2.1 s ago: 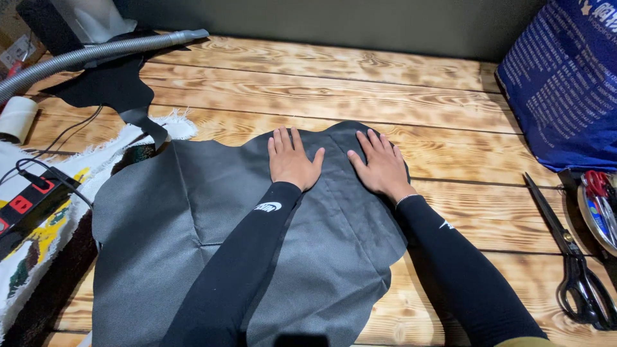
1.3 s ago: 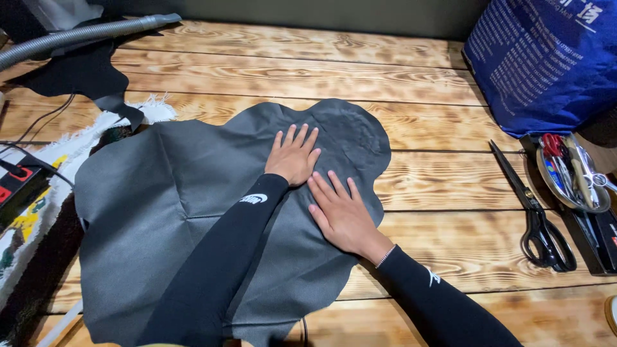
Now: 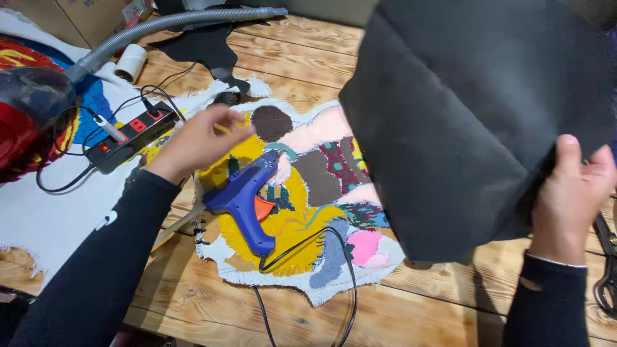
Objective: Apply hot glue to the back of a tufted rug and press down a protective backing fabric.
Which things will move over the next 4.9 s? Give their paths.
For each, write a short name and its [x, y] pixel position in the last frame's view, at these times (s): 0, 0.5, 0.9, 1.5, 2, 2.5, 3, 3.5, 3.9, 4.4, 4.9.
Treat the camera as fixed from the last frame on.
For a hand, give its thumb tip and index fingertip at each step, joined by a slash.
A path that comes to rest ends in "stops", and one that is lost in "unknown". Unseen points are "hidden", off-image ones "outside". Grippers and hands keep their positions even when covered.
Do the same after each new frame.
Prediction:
black backing fabric sheet: [472, 130] [431, 175] stops
blue hot glue gun: [241, 198] [243, 193] [256, 180] [368, 122] [385, 86] [377, 86] [387, 98] [388, 77] stops
left hand: [253, 133]/[240, 126] [257, 185]/[242, 180] [271, 163]/[259, 170] [341, 92]/[338, 119] [314, 120]/[318, 111] [315, 118]/[318, 110] [333, 102]/[327, 105] stops
right hand: [559, 149]/[563, 155] [523, 179]/[556, 170] [333, 215]/[346, 180] [369, 159]/[376, 128] [388, 105]/[383, 119] [376, 109]/[377, 121] [384, 122]/[384, 128] [384, 95]/[378, 110] [384, 96]/[383, 112] stops

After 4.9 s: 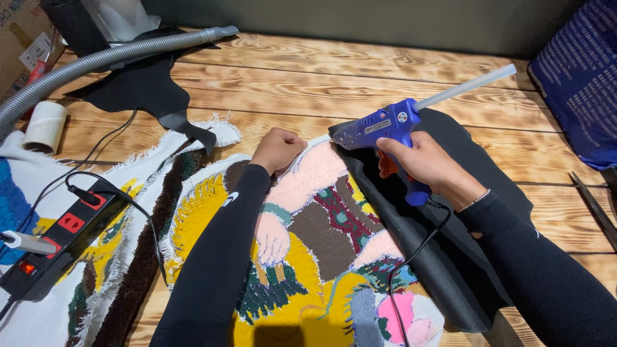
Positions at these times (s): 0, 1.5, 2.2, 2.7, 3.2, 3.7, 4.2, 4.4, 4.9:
blue hot glue gun: [388, 127] [373, 133] [367, 138] [364, 143] [369, 148] [389, 128] [382, 131] [377, 134] [364, 146]
right hand: [380, 142]/[380, 157] [365, 146]/[368, 162] [361, 152]/[367, 169] [359, 158]/[366, 176] [364, 165]/[368, 181] [386, 148]/[385, 161] [378, 148]/[387, 166] [373, 151]/[383, 171] [360, 166]/[369, 179]

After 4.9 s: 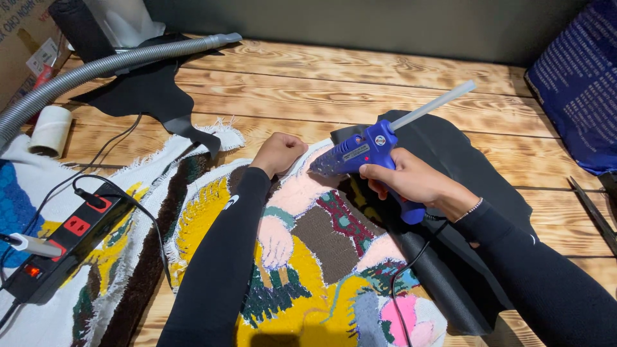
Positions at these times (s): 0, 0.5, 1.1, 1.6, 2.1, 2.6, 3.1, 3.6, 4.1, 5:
blue hot glue gun: [365, 151] [380, 145] [394, 154] [385, 169] [389, 166] [390, 163] [397, 153] [393, 162] [387, 171] [389, 151]
right hand: [362, 170]/[371, 183] [376, 165]/[383, 178] [389, 174]/[407, 190] [381, 191]/[398, 207] [389, 187]/[383, 191] [382, 179]/[388, 193] [387, 168]/[410, 189] [385, 178]/[405, 196] [377, 186]/[397, 203] [381, 164]/[384, 176]

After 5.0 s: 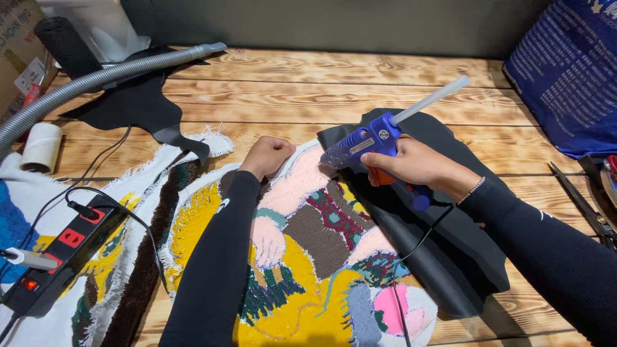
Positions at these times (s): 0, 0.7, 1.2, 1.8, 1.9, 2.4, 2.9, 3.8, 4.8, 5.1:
blue hot glue gun: [371, 146] [390, 162] [398, 169] [383, 172] [386, 172] [396, 181] [378, 186] [415, 204] [410, 198] [419, 206]
left hand: [294, 148]/[293, 153] [294, 150]/[293, 154] [293, 150]/[292, 154] [293, 150]/[292, 154] [293, 150]/[292, 155] [292, 144]/[289, 148] [314, 215]/[298, 203] [325, 239]/[295, 213] [350, 283]/[296, 211] [349, 280]/[294, 208]
right hand: [363, 159]/[368, 170] [379, 174]/[387, 180] [384, 183]/[391, 186] [373, 185]/[397, 204] [376, 186]/[401, 204] [387, 196]/[410, 212] [369, 200]/[374, 212] [405, 220]/[429, 239] [400, 217]/[395, 205] [406, 224]/[399, 210]

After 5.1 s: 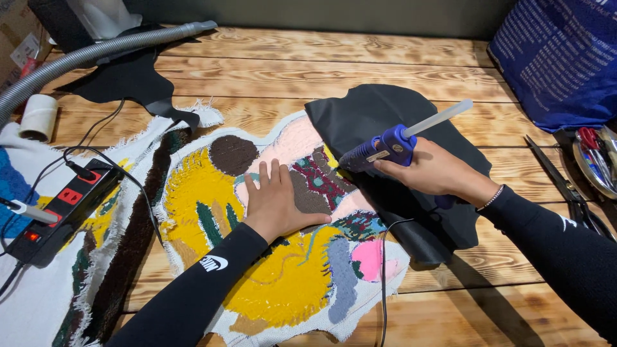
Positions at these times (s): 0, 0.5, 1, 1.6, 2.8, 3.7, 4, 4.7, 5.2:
blue hot glue gun: [388, 151] [395, 159] [390, 163] [400, 170] [409, 178] [415, 188] [424, 186] [426, 187] [431, 185]
left hand: [329, 225]/[281, 166] [328, 225]/[282, 165] [329, 226]/[282, 166] [329, 226]/[282, 166] [329, 226]/[282, 167] [329, 227]/[281, 168] [369, 248]/[349, 226] [460, 307]/[434, 229] [473, 299]/[440, 232]
right hand: [376, 167]/[371, 157] [386, 173]/[400, 187] [380, 175]/[402, 195] [388, 182]/[402, 193] [399, 194]/[408, 197] [407, 205]/[420, 219] [410, 203]/[407, 196] [419, 203]/[428, 209] [423, 202]/[417, 195]

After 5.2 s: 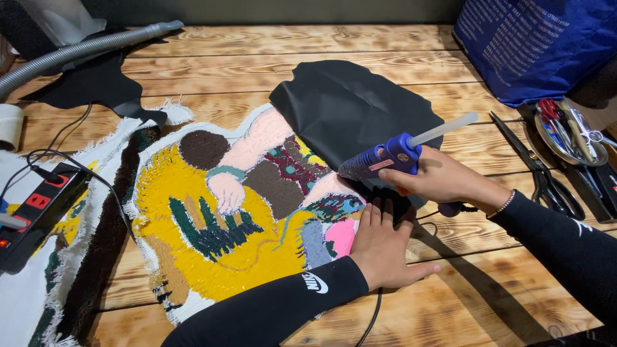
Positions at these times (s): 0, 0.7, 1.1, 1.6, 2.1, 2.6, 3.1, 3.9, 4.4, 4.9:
blue hot glue gun: [389, 162] [406, 170] [411, 173] [421, 179] [408, 175] [392, 170] [380, 173] [415, 175] [417, 176] [426, 182]
left hand: [437, 267]/[406, 207] [442, 281]/[418, 226] [443, 280]/[419, 220] [443, 281]/[422, 222] [442, 282]/[420, 223] [438, 280]/[415, 224] [431, 288]/[409, 226] [439, 286]/[417, 228] [443, 286]/[420, 228] [447, 287]/[422, 230]
right hand: [383, 178]/[379, 173] [399, 188]/[426, 204] [402, 191]/[436, 209] [412, 198]/[413, 186] [404, 192]/[423, 208] [382, 186]/[418, 207] [372, 191]/[401, 208] [406, 192]/[442, 213] [411, 196]/[433, 210] [416, 199]/[448, 220]

